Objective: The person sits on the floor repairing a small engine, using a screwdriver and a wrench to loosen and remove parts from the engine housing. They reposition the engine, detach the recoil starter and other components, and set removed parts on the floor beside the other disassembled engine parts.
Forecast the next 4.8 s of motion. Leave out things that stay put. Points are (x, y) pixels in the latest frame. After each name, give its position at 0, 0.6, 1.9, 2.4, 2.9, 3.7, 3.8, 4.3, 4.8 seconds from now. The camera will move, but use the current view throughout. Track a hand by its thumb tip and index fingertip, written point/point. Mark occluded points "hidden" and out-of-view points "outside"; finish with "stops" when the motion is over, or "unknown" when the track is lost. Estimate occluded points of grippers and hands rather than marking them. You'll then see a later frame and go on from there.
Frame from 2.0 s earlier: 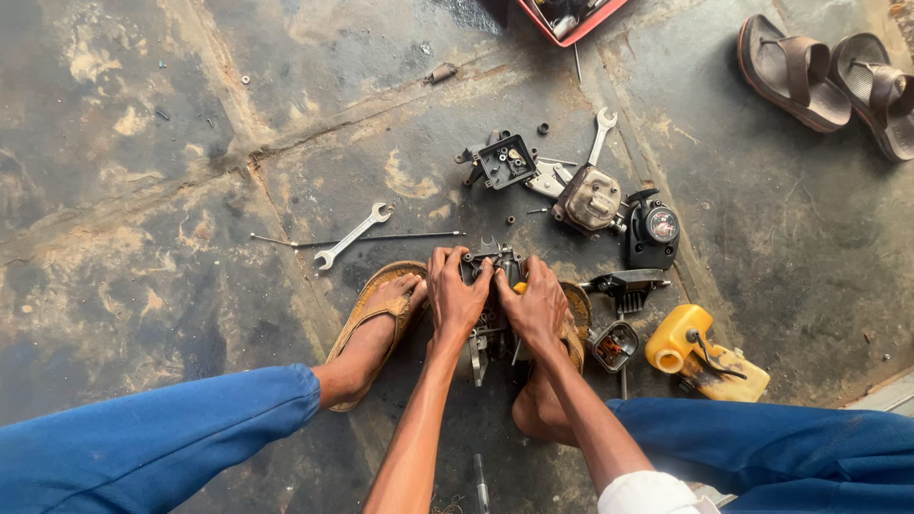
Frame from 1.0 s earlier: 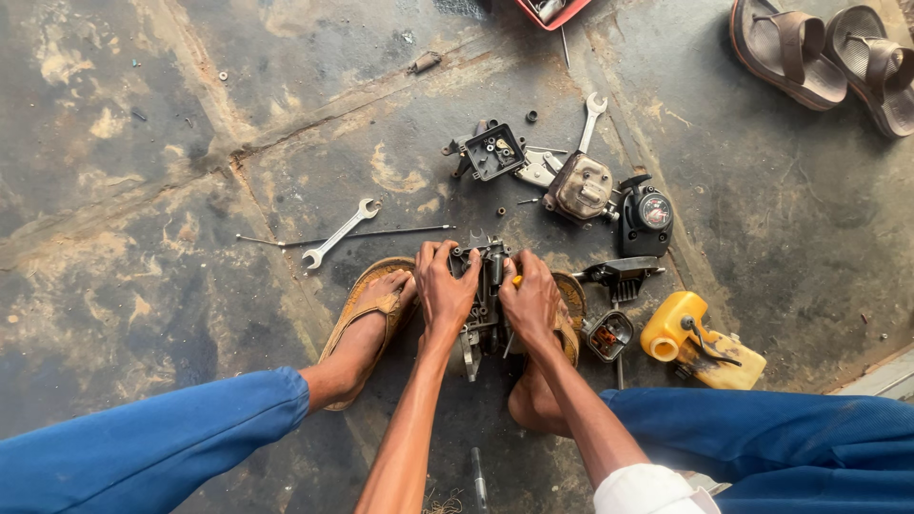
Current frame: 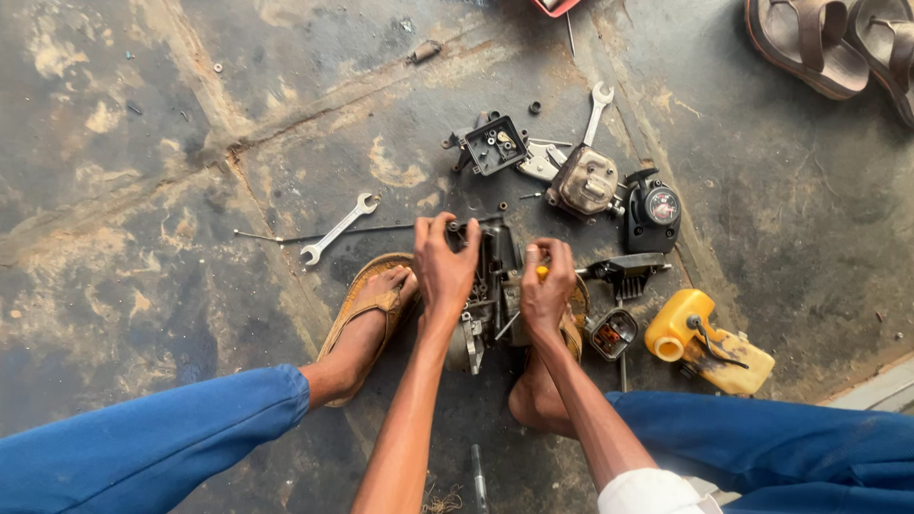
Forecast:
small metal engine block: (484, 311) (484, 311) (484, 311) (485, 300) (487, 300) (481, 265) (476, 260) (491, 250) (489, 257)
black plastic intake housing with metal collar: (483, 247) (397, 166) (399, 151) stops
yellow-handled screwdriver: (540, 274) (533, 283) (565, 266) (572, 260) (584, 266) (542, 233) (542, 233) (560, 258) (581, 205)
left hand: (474, 221)/(452, 218) (392, 135)/(371, 136) (438, 249)/(427, 257) (444, 275)/(445, 284) (452, 283)/(460, 298) (483, 261)/(404, 245) (493, 270)/(408, 237) (521, 278)/(461, 216) (513, 291)/(474, 210)
right hand: (535, 244)/(534, 251) (529, 258)/(531, 266) (566, 243)/(552, 260) (560, 247)/(569, 252) (581, 255)/(594, 254) (536, 220)/(538, 215) (535, 217)/(535, 209) (550, 248)/(555, 242) (571, 195)/(570, 191)

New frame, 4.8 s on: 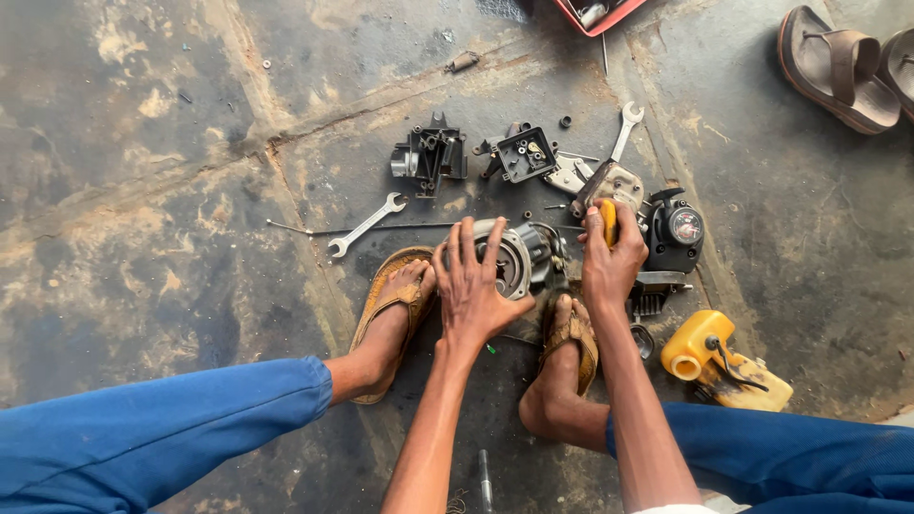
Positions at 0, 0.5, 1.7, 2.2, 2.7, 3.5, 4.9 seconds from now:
yellow-handled screwdriver: (606, 218) (598, 219) (598, 258) (596, 256) (621, 245) (570, 326) (534, 309)
left hand: (531, 299)/(499, 216) (504, 316)/(515, 214) (488, 322)/(519, 231) (488, 324)/(515, 230) (527, 277)/(515, 219) (518, 248)/(482, 203) (522, 250)/(487, 205)
right hand: (596, 208)/(596, 204) (584, 203)/(579, 203) (592, 241)/(585, 245) (588, 243)/(583, 247) (617, 234)/(601, 243) (582, 311)/(572, 313) (542, 305)/(545, 293)

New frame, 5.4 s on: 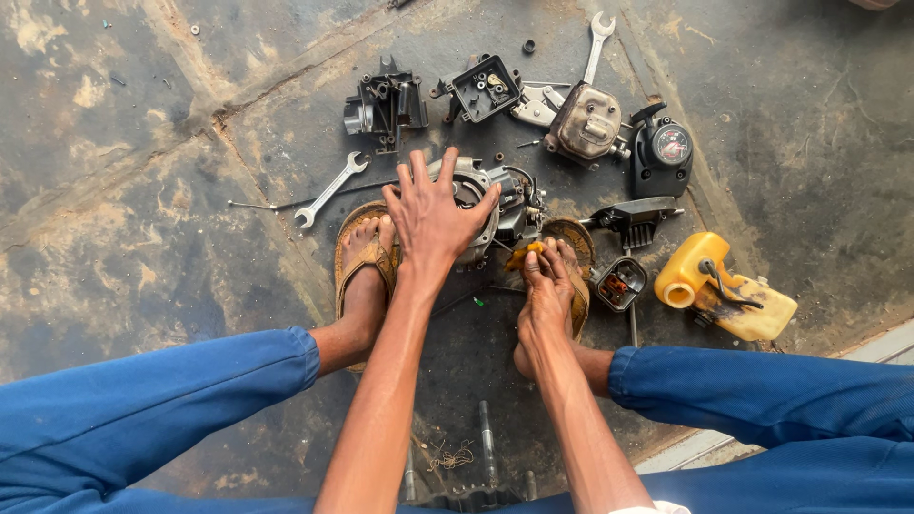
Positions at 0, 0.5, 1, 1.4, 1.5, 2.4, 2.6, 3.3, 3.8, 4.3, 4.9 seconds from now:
small metal engine block: (477, 204) (474, 207) (474, 208) (473, 209) (474, 209) (470, 206) (465, 202) (456, 203) (459, 200) stops
yellow-handled screwdriver: (524, 254) (525, 253) (528, 256) (531, 257) (544, 260) (543, 258) (549, 265) (525, 250) (530, 249) (519, 255) (515, 248)
left hand: (497, 188)/(447, 148) (500, 187)/(451, 153) (487, 224)/(459, 153) (479, 234)/(460, 177) (477, 234)/(460, 178) (475, 223)/(440, 181) (470, 217)/(425, 185) (452, 210)/(398, 195) (461, 212)/(412, 192) (468, 211)/(418, 190) (473, 215)/(425, 192)
right hand: (533, 253)/(539, 240) (535, 261)/(537, 248) (543, 240)/(544, 234) (543, 248)/(545, 244) (561, 252)/(561, 251) (550, 249)/(550, 247) (550, 251)/(550, 253) (512, 246)/(512, 239) (514, 241)/(517, 241) (515, 251)/(520, 244) (497, 261)/(515, 250)

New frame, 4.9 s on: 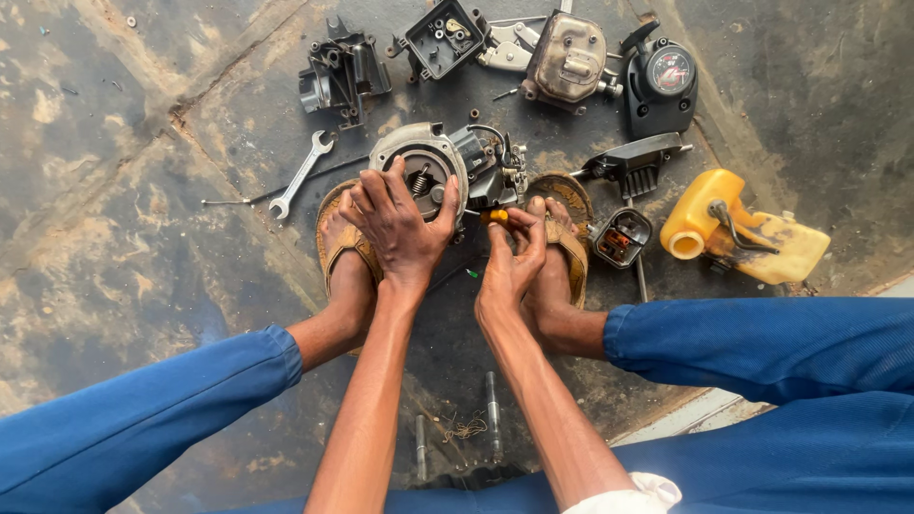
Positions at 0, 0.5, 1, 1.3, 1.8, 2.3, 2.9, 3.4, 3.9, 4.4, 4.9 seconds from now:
yellow-handled screwdriver: (496, 216) (475, 227) (460, 234) (459, 231) (464, 223) (413, 222) stops
silver open-ended wrench: (301, 174) (301, 174) (301, 174) (301, 174) (301, 174) (301, 174) (317, 179) (406, 118) (505, 179) (512, 197) (512, 191)
left hand: (455, 182)/(399, 165) (454, 181)/(402, 161) (457, 178)/(410, 152) (457, 173)/(409, 145) (463, 169)/(407, 156) (366, 132)/(351, 137) (335, 180)/(334, 159) (412, 95)/(379, 57) (483, 231)/(414, 137) (508, 212)/(403, 131) (510, 208)/(406, 128)
right hand: (491, 227)/(508, 213) (496, 230)/(506, 222) (496, 231)/(509, 221) (518, 214)/(519, 212) (532, 189)/(529, 186) (563, 185)/(562, 183) (559, 158)/(558, 160) (458, 160)/(448, 157) (543, 176)/(549, 182) (541, 196)/(554, 197) (529, 166)/(548, 194)

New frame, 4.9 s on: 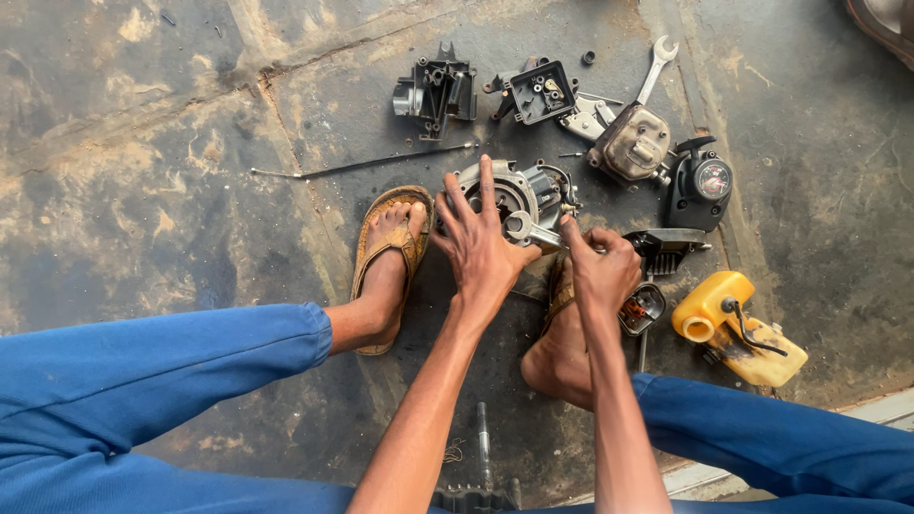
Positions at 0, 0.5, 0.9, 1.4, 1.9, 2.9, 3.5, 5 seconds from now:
small metal engine block: (511, 207) (511, 205) (513, 205) (526, 236) (521, 206) stops
yellow-handled screwdriver: (532, 241) (532, 241) (532, 241) (532, 241) (532, 241) (532, 241) (532, 241) (515, 286)
silver open-ended wrench: (554, 238) (558, 236) (564, 236) (642, 164) (579, 228) (553, 206) (593, 160) (478, 326)
left hand: (545, 253)/(481, 156) (549, 250)/(480, 157) (554, 251)/(481, 161) (523, 267)/(545, 180) (539, 264)/(518, 153) (534, 267)/(519, 155) (539, 265)/(508, 150) (548, 232)/(501, 143)
right hand: (571, 221)/(577, 251) (603, 216)/(592, 242) (610, 215)/(603, 230) (709, 116)/(708, 128) (615, 186)/(627, 214) (563, 140)/(578, 171) (622, 102)/(637, 129) (516, 292)/(515, 266)

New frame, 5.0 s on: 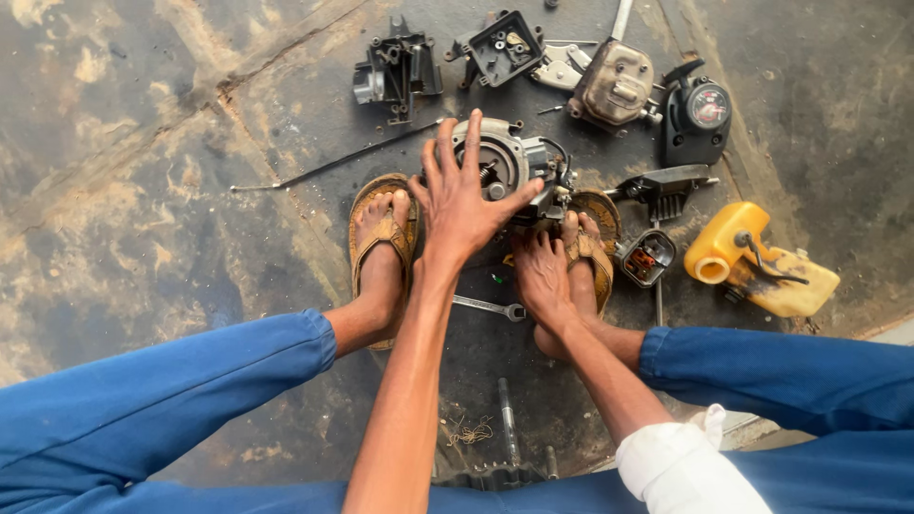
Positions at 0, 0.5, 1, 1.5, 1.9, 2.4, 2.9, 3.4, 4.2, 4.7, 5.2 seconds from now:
small metal engine block: (500, 171) (486, 166) (483, 166) (483, 164) (485, 167) (488, 167) (491, 170) (495, 166) stops
yellow-handled screwdriver: (511, 258) (556, 248) (554, 251) (525, 243) (534, 231) (518, 224) (515, 218) (511, 226) (521, 222) stops
silver open-ended wrench: (483, 304) (483, 304) (483, 304) (483, 304) (483, 304) (483, 304) (483, 304) (483, 304) (483, 304) (471, 306) (499, 313)
left hand: (540, 196)/(475, 112) (507, 182)/(457, 104) (500, 182)/(453, 102) (503, 184)/(455, 105) (510, 185)/(460, 107) (516, 185)/(466, 107) (519, 185)/(469, 108) (525, 182)/(474, 109) (495, 204)/(410, 158) (458, 170)/(406, 138) (541, 234)/(461, 148)
right hand: (523, 263)/(517, 236) (536, 238)/(558, 232) (534, 240)/(536, 235) (524, 227)/(515, 220) (518, 241)/(531, 221) (513, 237)/(515, 219) (514, 226)/(531, 227) (531, 217)/(538, 217) (518, 266)/(517, 258) (497, 319)/(488, 290) (504, 301)/(504, 290)

